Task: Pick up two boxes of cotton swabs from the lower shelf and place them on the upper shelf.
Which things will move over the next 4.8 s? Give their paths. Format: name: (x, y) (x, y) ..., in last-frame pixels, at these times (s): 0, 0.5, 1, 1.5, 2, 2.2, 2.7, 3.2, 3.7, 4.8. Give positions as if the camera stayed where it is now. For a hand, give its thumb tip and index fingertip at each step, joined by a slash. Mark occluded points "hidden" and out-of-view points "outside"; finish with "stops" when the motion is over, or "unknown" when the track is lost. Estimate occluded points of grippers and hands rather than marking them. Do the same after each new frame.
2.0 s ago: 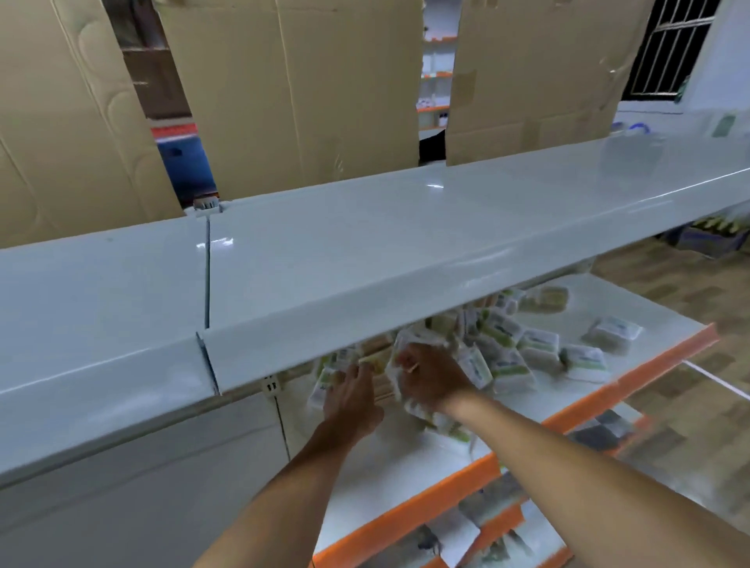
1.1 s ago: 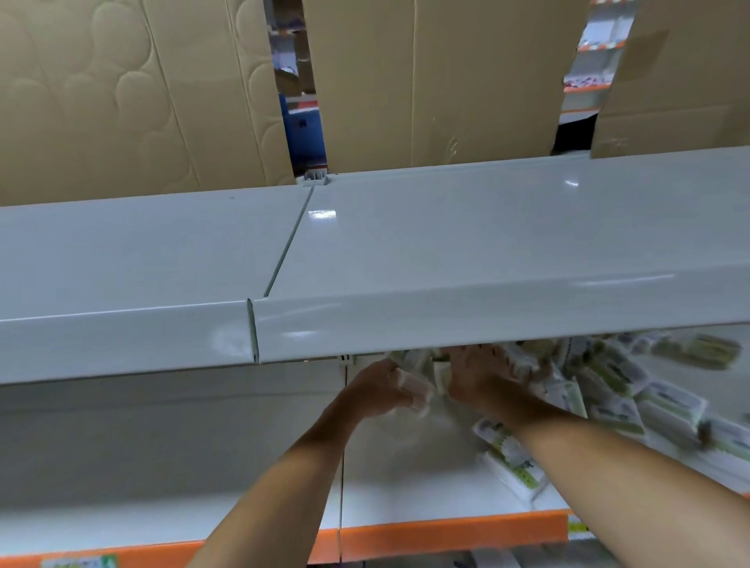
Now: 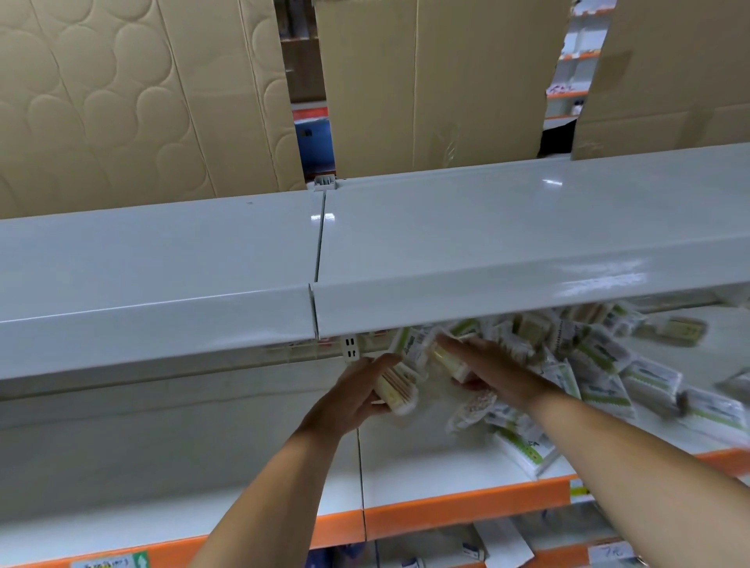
heart-shaped cotton swab box: (397, 390) (386, 390) (383, 374) (358, 372) (323, 375) (291, 395) (183, 474) outside outside outside
heart-shaped cotton swab box: (451, 358) (432, 368) (437, 368) (421, 373) (390, 375) (362, 380) (254, 431) (100, 517) outside outside
left hand: (403, 362)/(400, 367) (398, 356)/(396, 371) (380, 362)/(374, 366) (366, 358)/(372, 371) (337, 369)/(333, 377) (306, 391)/(289, 390) (196, 465)/(180, 476) outside outside outside
right hand: (437, 338)/(440, 357) (424, 351)/(417, 358) (427, 359)/(423, 357) (407, 365)/(410, 365) (372, 374)/(379, 371) (340, 384)/(349, 375) (232, 449)/(245, 440) (59, 548)/(88, 515) outside outside

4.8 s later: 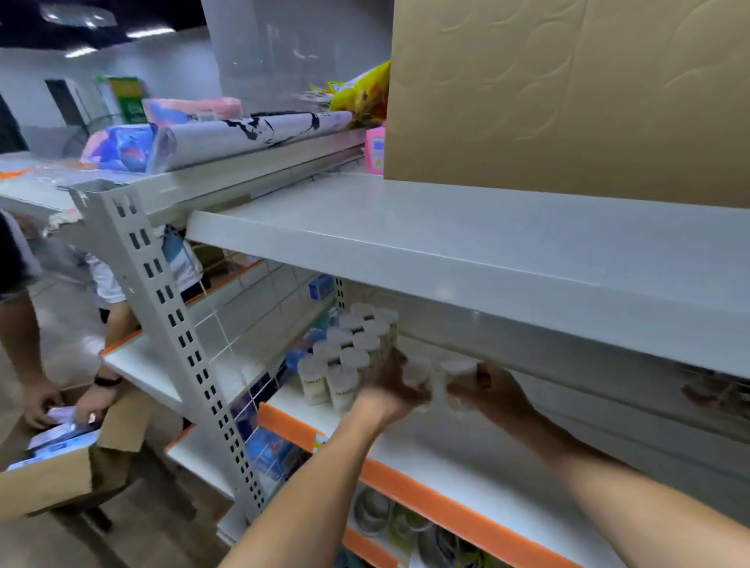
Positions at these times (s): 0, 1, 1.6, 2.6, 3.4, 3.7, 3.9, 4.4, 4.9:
heart-shaped cotton swab box: (417, 381) (420, 332) (418, 334) (411, 332) (411, 332) (411, 332) hidden hidden hidden
heart-shaped cotton swab box: (459, 382) (450, 346) (442, 340) (436, 342) (436, 342) (436, 342) (436, 342) hidden hidden
left hand: (432, 386)/(407, 363) (417, 334)/(416, 316) (414, 331)/(416, 308) (463, 367)/(464, 357) (652, 514)/(641, 491) outside outside outside outside
right hand: (446, 389)/(458, 382) (435, 355)/(454, 339) (430, 343)/(443, 340) (482, 388)/(501, 374) outside/(740, 561) outside outside outside outside

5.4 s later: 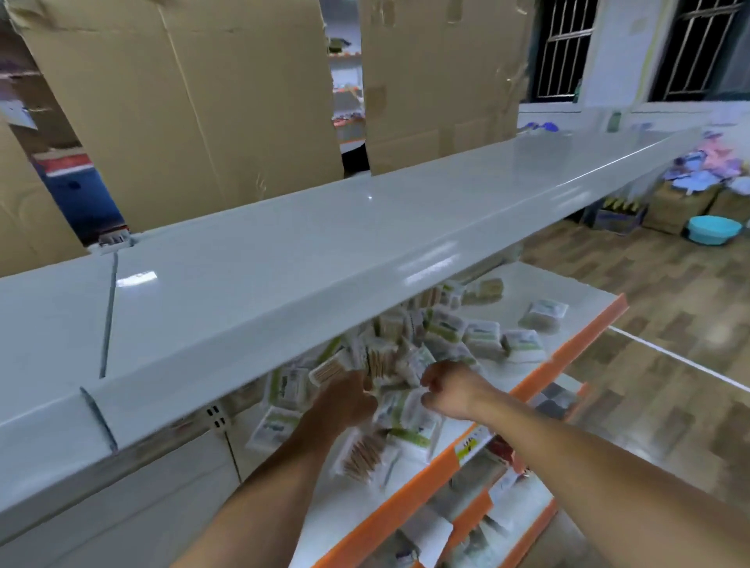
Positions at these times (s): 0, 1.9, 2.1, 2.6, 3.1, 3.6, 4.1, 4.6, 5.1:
heart-shaped cotton swab box: hidden (340, 368) (332, 365) (339, 365) (338, 363) (328, 365) (306, 398) (262, 483) outside
heart-shaped cotton swab box: hidden hidden (385, 326) (394, 324) (385, 333) (375, 342) (349, 368) (309, 425) (250, 528)
left hand: (369, 397)/(368, 386) (349, 377)/(327, 371) (339, 370)/(327, 376) (332, 356)/(339, 360) (350, 346)/(346, 353) (345, 356)/(337, 354) (324, 396)/(305, 390) (287, 481)/(250, 481) outside
right hand: (422, 396)/(421, 382) (373, 326)/(386, 328) (378, 317)/(393, 324) (410, 299)/(401, 315) (388, 329)/(382, 334) (370, 341)/(360, 347) (347, 386)/(343, 376) (312, 449)/(310, 432) (248, 564)/(233, 522)

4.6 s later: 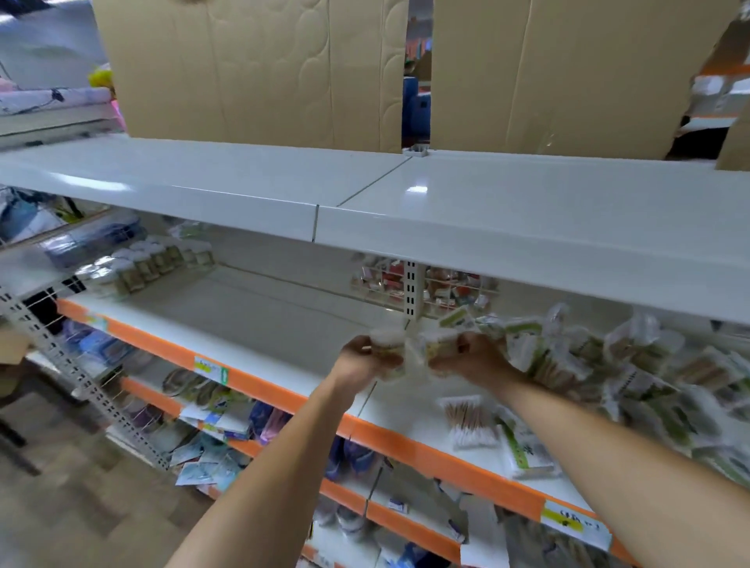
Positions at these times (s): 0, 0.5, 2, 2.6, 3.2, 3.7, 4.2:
heart-shaped cotton swab box: (388, 353) (315, 374) (58, 379) (99, 306) (151, 274) (164, 253) (175, 253)
heart-shaped cotton swab box: (441, 351) (364, 366) (107, 352) (142, 293) (172, 269) (176, 260) (182, 259)
left hand: (399, 365)/(385, 347) (324, 385)/(308, 367) (64, 381)/(40, 373) (99, 307)/(89, 291) (147, 277)/(146, 259) (156, 256)/(158, 241) (162, 257)/(171, 235)
right hand: (429, 367)/(437, 356) (349, 378)/(362, 356) (92, 363)/(107, 346) (126, 297)/(146, 287) (161, 279)/(176, 273) (167, 273)/(178, 265) (173, 270)/(190, 258)

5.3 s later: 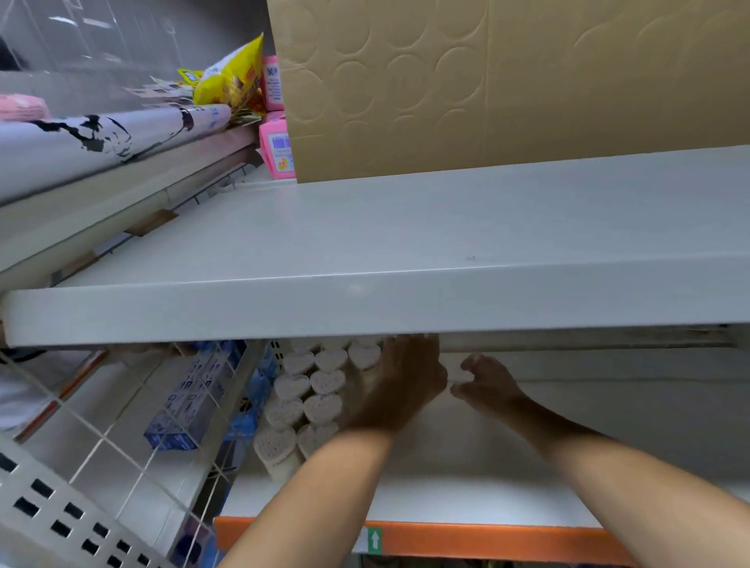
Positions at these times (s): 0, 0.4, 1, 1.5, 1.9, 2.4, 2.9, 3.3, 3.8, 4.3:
left hand: (436, 358)/(430, 346) (528, 398)/(519, 385) outside/(741, 435) outside outside outside outside outside outside outside
right hand: (456, 387)/(463, 364) (559, 417)/(562, 391) outside outside outside outside outside outside outside outside

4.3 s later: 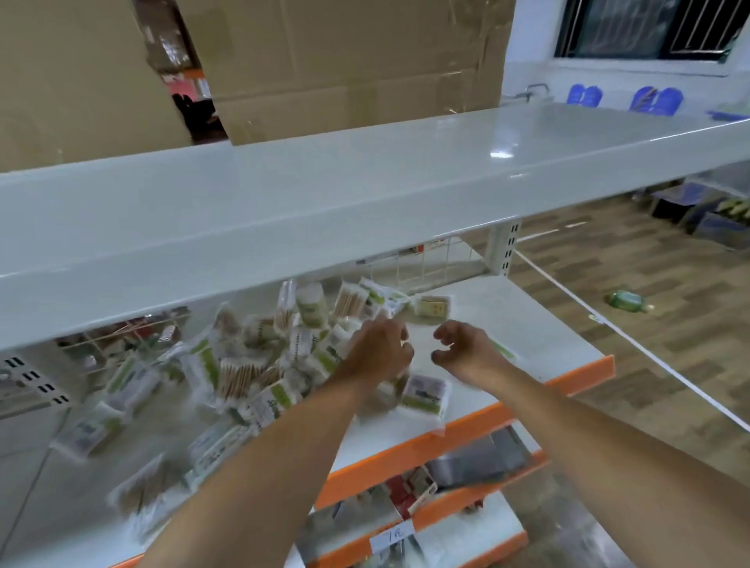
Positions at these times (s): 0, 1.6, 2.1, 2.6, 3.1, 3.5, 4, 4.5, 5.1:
heart-shaped cotton swab box: (312, 305) hidden hidden (325, 327) (326, 317) (292, 338) (212, 428) outside outside
heart-shaped cotton swab box: (432, 307) (425, 313) (407, 315) (401, 305) (386, 310) (348, 320) (267, 371) (109, 527) outside
right hand: (436, 352)/(435, 336) (429, 286)/(430, 295) (397, 326)/(400, 303) (390, 317)/(402, 299) (374, 318)/(388, 304) (340, 336)/(346, 317) (264, 397)/(258, 370) outside/(92, 524) outside

